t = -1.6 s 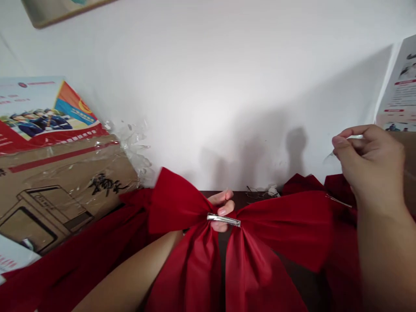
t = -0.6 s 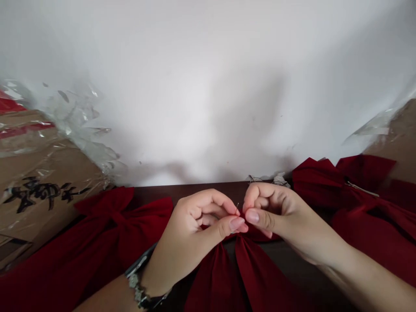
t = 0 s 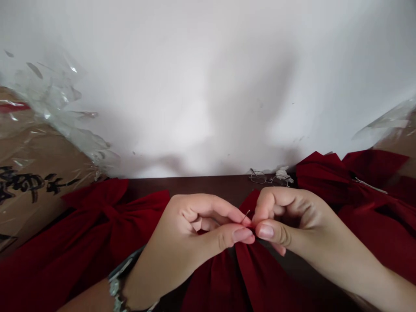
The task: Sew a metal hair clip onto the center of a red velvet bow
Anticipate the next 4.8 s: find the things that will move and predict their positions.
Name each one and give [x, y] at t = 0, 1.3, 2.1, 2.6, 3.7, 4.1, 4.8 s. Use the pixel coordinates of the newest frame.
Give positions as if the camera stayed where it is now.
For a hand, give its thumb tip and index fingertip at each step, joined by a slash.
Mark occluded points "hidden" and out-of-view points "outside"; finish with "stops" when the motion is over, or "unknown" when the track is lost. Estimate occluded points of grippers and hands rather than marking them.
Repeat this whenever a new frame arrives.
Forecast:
sewing needle: [246, 215] [229, 182] [225, 185] [228, 184] [222, 136] [225, 142] [224, 153]
thin sewing thread: hidden hidden hidden hidden [216, 143] [221, 151] [223, 157]
left hand: [254, 232]/[251, 225] [235, 191]/[236, 184] [233, 195]/[233, 194] [233, 197]/[237, 187] [231, 149]/[233, 141] [237, 155]/[240, 150] [237, 167]/[240, 163]
right hand: [252, 237]/[265, 242] [235, 183]/[240, 194] [237, 188]/[242, 202] [236, 186]/[243, 202] [239, 131]/[244, 154] [238, 141]/[245, 167] [245, 151]/[252, 179]

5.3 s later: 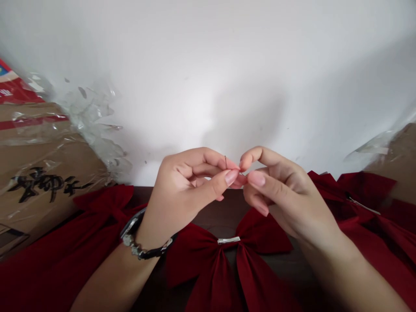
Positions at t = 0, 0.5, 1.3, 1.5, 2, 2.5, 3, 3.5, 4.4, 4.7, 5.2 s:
sewing needle: [226, 163] [231, 169] [235, 169] [234, 170] [232, 171] [237, 170] [237, 171] [233, 173] [225, 172] [224, 171] [221, 170]
thin sewing thread: [237, 172] [252, 176] [247, 180] [246, 181] [244, 182] [249, 179] [249, 178] [248, 181] [241, 177] [240, 175] hidden
left hand: [237, 174]/[237, 176] [241, 182]/[242, 183] [243, 183]/[247, 181] [242, 184]/[246, 182] [242, 185]/[245, 186] [244, 183]/[247, 182] [244, 184]/[247, 184] [244, 184]/[245, 189] [230, 179]/[233, 184] [230, 177]/[231, 182] [226, 177]/[228, 180]
right hand: [248, 171]/[245, 179] [258, 176]/[262, 183] [249, 183]/[252, 187] [247, 185]/[250, 189] [246, 188]/[251, 190] [251, 179]/[258, 186] [248, 189]/[261, 190] [252, 180]/[255, 184] [237, 172]/[240, 183] [248, 159]/[251, 170] [250, 167]/[247, 175]

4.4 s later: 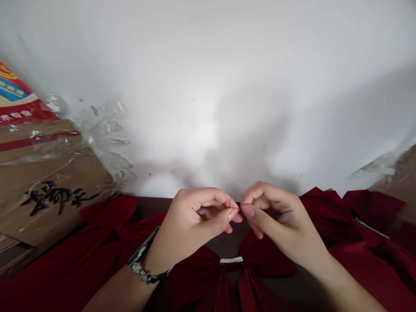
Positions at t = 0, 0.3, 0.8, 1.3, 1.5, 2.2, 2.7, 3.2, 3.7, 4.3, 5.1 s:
sewing needle: [230, 202] [229, 200] [226, 199] [225, 199] [227, 198] [228, 188] [237, 192] [239, 197] [239, 199] [240, 200] [241, 203]
thin sewing thread: [246, 210] [244, 207] hidden hidden hidden hidden [242, 194] [244, 197] stops
left hand: [235, 210]/[238, 216] [234, 208]/[236, 213] [231, 207]/[233, 210] [226, 208]/[233, 209] [228, 207]/[234, 208] [234, 194]/[231, 198] [238, 198]/[241, 200] [241, 205]/[242, 206] [241, 208]/[242, 207] [241, 209]/[243, 208] [241, 214]/[243, 213]
right hand: [242, 205]/[245, 215] [253, 191]/[255, 202] [255, 203]/[251, 207] [245, 205]/[235, 187] [243, 203]/[236, 204] [243, 197]/[247, 205] [243, 195]/[246, 204] [245, 199]/[249, 210] [245, 201]/[249, 211] [242, 201]/[249, 211] [245, 197]/[250, 209]

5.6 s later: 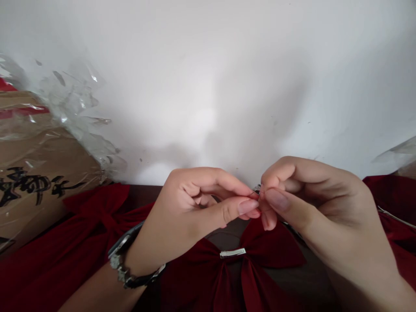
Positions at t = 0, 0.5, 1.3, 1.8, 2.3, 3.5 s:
sewing needle: [252, 193] [252, 191] [243, 180] [240, 178] [249, 189] [254, 195]
thin sewing thread: [265, 179] [271, 169] hidden hidden [261, 210] [264, 204]
left hand: [254, 207]/[257, 204] [252, 202]/[258, 200] [248, 192]/[248, 193] [245, 193]/[246, 191] [250, 205]/[256, 204] [255, 211]/[255, 209]
right hand: [254, 196]/[266, 208] [276, 182]/[275, 189] [253, 189]/[256, 182] [260, 196]/[256, 194] [272, 195]/[265, 195] [279, 201]/[273, 196]

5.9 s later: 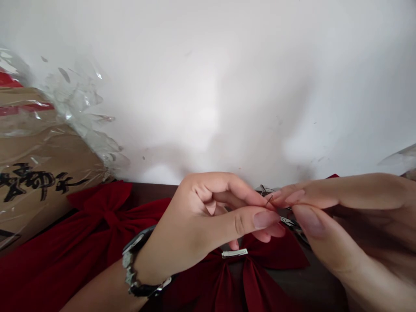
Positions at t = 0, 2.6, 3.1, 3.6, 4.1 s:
sewing needle: [269, 200] [273, 202] [277, 204] [279, 208] [277, 210]
left hand: [277, 218]/[271, 217] [277, 220]/[273, 218] [281, 224]/[277, 220] [285, 224]/[279, 223] [281, 230]/[281, 229]

